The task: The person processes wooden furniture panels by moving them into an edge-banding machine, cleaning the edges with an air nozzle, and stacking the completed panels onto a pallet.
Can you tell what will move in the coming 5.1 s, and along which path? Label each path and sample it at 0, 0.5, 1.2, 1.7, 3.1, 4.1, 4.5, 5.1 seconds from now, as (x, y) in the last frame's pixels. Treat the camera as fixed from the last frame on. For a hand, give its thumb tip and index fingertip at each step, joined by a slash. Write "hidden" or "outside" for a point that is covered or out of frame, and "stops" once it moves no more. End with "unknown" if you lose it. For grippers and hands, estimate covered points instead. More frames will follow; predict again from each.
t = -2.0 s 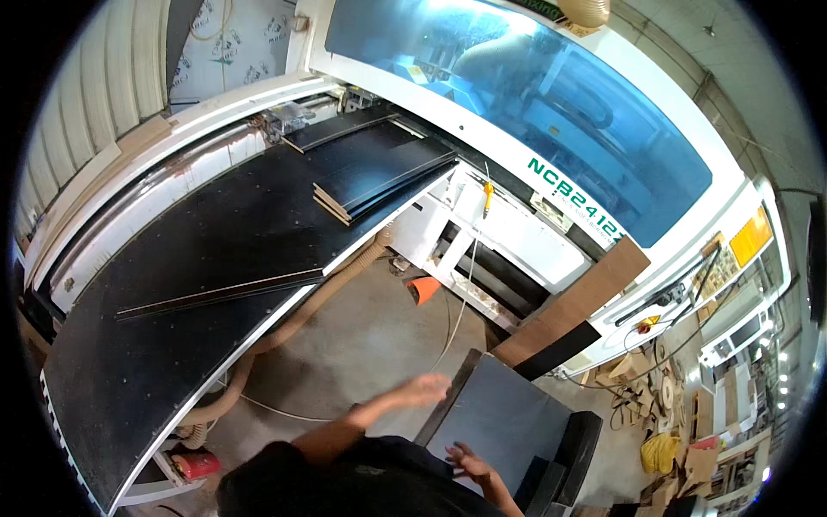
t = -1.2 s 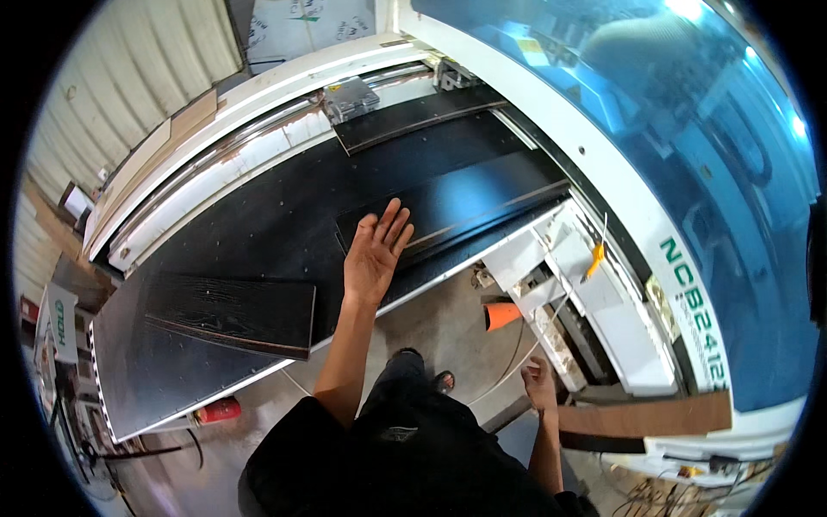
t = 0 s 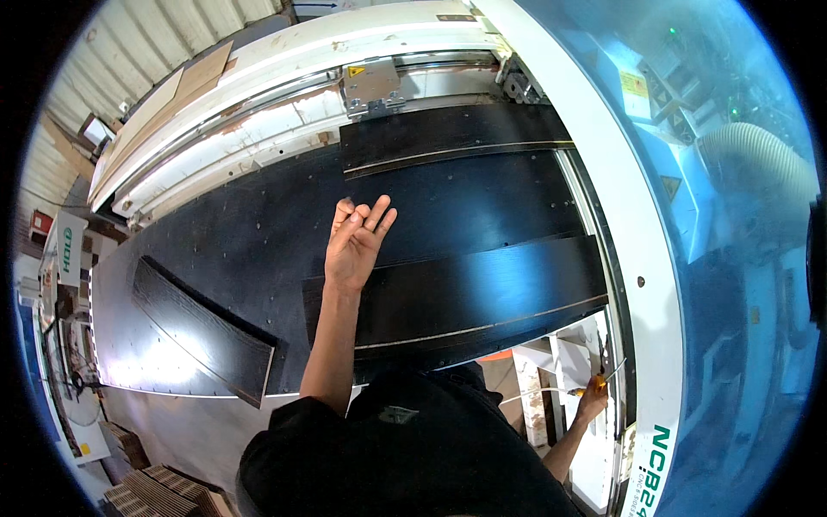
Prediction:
narrow black wood panel: (459, 136) (459, 136) (460, 165) hidden (372, 256) (202, 330) (212, 324) (198, 323)
narrow black wood panel: (465, 292) (465, 292) (465, 292) (465, 292) (465, 292) (465, 292) (446, 294) (452, 257)
yellow air blow gun: (600, 381) (624, 352) (562, 302) (597, 382) hidden hidden (596, 390) (596, 390)
left hand: (359, 214)/(350, 213) (422, 182)/(423, 158) (436, 183)/(429, 155) unknown
right hand: (593, 377)/(598, 377) (623, 346)/(617, 340) (547, 299)/(550, 307) (595, 375)/(601, 377) (521, 208)/(528, 205) (320, 402)/(314, 400) (440, 320)/(441, 299) (466, 285)/(463, 264)

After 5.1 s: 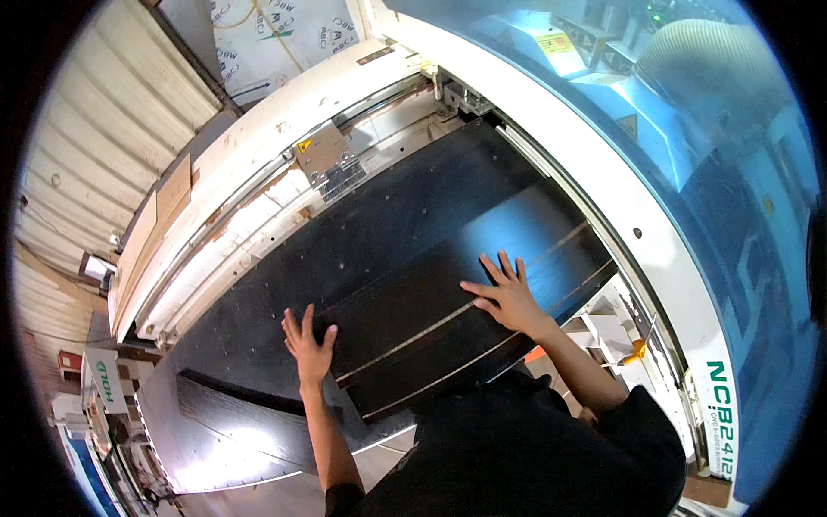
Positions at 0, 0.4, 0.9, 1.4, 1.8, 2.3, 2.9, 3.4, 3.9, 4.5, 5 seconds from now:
narrow black wood panel: (455, 282) (418, 202) (411, 179) (421, 169) (421, 166) (415, 171) (402, 174) (407, 167) (408, 166) (413, 161) (408, 177)
left hand: (333, 329)/(310, 308) (350, 291)/(328, 261) (349, 261)/(336, 241) (367, 237)/(347, 219) (370, 233)/(329, 215) (354, 227)/(328, 216) (354, 224)/(327, 211) (361, 235)/(333, 221) (358, 236)/(328, 226) (365, 235)/(337, 222) (342, 380)/(296, 362)
right hand: (474, 304)/(466, 285) (445, 213)/(441, 190) (448, 186)/(441, 164) (471, 164)/(490, 147) (453, 178)/(479, 145) (453, 175)/(480, 142) unknown

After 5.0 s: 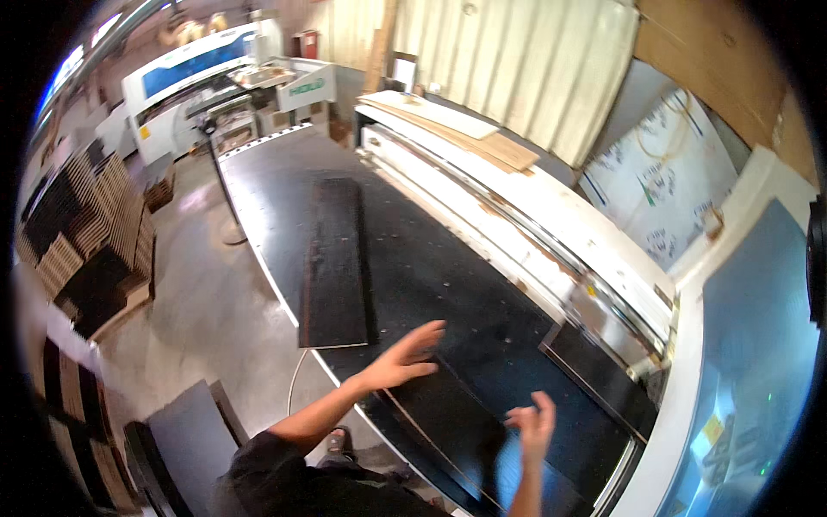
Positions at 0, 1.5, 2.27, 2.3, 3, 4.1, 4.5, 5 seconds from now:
left hand: (433, 368)/(439, 323) (139, 259)/(138, 267) (137, 184)/(134, 190) (137, 183)/(133, 189) (132, 165)/(129, 167) (162, 125)/(164, 124) (174, 107)/(176, 105) (178, 99)/(184, 99)
right hand: (525, 410)/(535, 394) (149, 270)/(142, 248) (142, 202)/(143, 184) (142, 200)/(143, 184) (137, 170)/(135, 160) (161, 132)/(162, 125) (169, 114)/(173, 106) (180, 105)/(181, 101)

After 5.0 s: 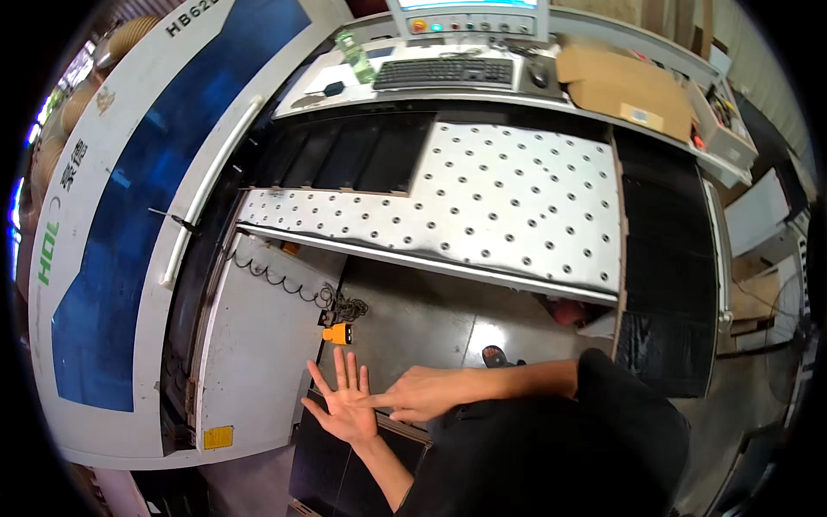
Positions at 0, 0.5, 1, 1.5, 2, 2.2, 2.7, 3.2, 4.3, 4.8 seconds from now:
left hand: (302, 398)/(309, 361) (273, 309)/(262, 273) (290, 260)/(271, 233) (279, 209)/(277, 227) (272, 184)/(265, 198) (265, 182)/(261, 195) (270, 186)/(262, 199) (263, 190)/(256, 203) (289, 302)/(296, 312) (188, 214)/(166, 211)
right hand: (395, 420)/(358, 400) (310, 335)/(291, 301) (301, 300)/(280, 265) (280, 244)/(268, 222) (274, 213)/(279, 185) (266, 223)/(267, 202) (264, 226)/(266, 197) (264, 219)/(263, 196) (319, 228)/(315, 226) (316, 219)/(314, 217)

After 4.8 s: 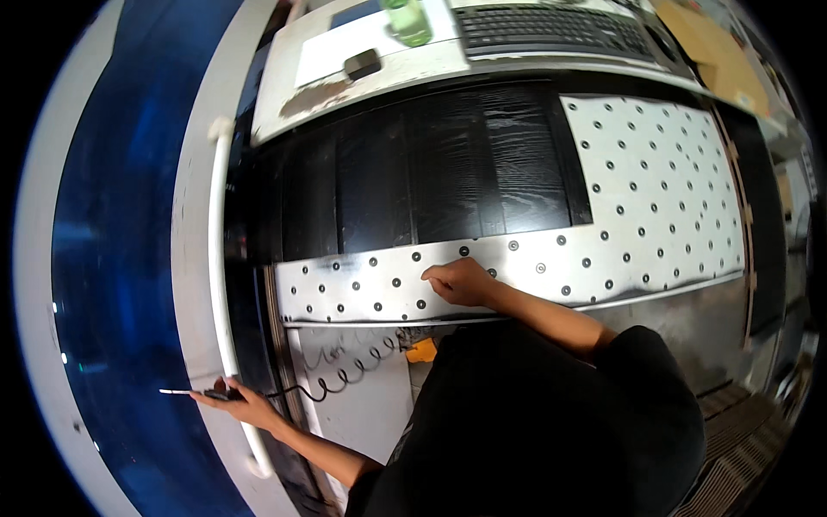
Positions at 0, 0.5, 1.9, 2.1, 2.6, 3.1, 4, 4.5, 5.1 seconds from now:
black air blow gun with coiled hose: (221, 394) (347, 332) (332, 373) (327, 351) (329, 219) (439, 203) (499, 303) (393, 374) (208, 425)
wide black wood panel with cross strips: (420, 178) (420, 178) (435, 216) (433, 207) (445, 210) (462, 208) (507, 195) (477, 218) (450, 206)
left hand: (226, 376)/(192, 392) (368, 336)/(356, 301) (348, 372)/(334, 349) (340, 350)/(327, 329) (339, 216)/(332, 202) (457, 205)/(454, 181) (521, 322)/(533, 296) (411, 386)/(416, 349) (202, 412)/(185, 426)
right hand: (435, 284)/(428, 281) (438, 274)/(431, 272) (489, 236)/(488, 207) (491, 235)/(488, 206) (485, 235)/(484, 207) (480, 237)/(481, 208) (472, 233)/(474, 212) (602, 184)/(599, 173) (647, 195)/(654, 177)

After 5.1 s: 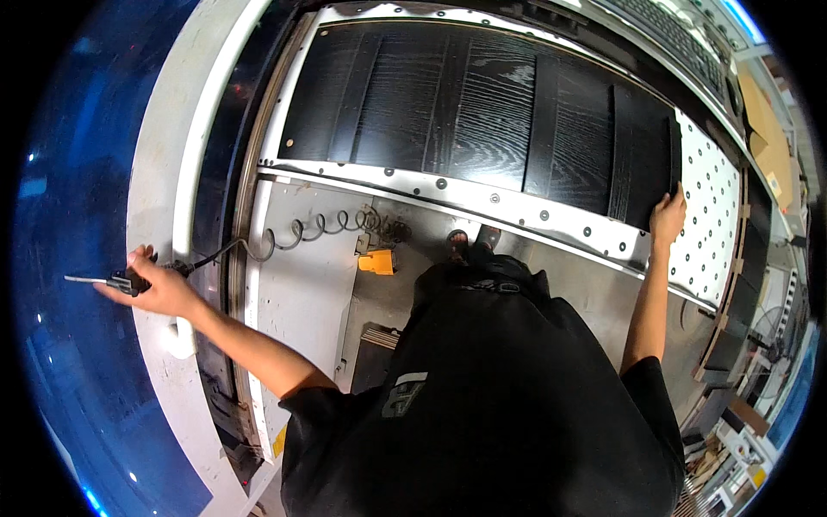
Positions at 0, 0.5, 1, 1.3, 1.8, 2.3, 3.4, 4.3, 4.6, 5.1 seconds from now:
black air blow gun with coiled hose: (133, 280) (177, 277) stops
wide black wood panel with cross strips: (488, 114) (487, 139) (500, 174) (600, 214) (705, 317) (730, 328) (757, 311) hidden hidden hidden
left hand: (130, 257)/(105, 275) (194, 252)/(153, 276) (394, 225)/(405, 215) (441, 233)/(444, 230) (638, 290)/(635, 294) (711, 277)/(701, 279) (630, 230)/(626, 198) (527, 395)/(525, 395) (555, 370)/(555, 366) (545, 395)/(549, 392)
right hand: (668, 194)/(680, 183) (656, 262)/(673, 248) (647, 280)/(636, 287) (678, 308)/(672, 314) (674, 419)/(665, 420) (664, 426)/(657, 427) (726, 355)/(728, 374) (560, 227)/(556, 199) (503, 305)/(489, 292) (521, 402)/(512, 395)

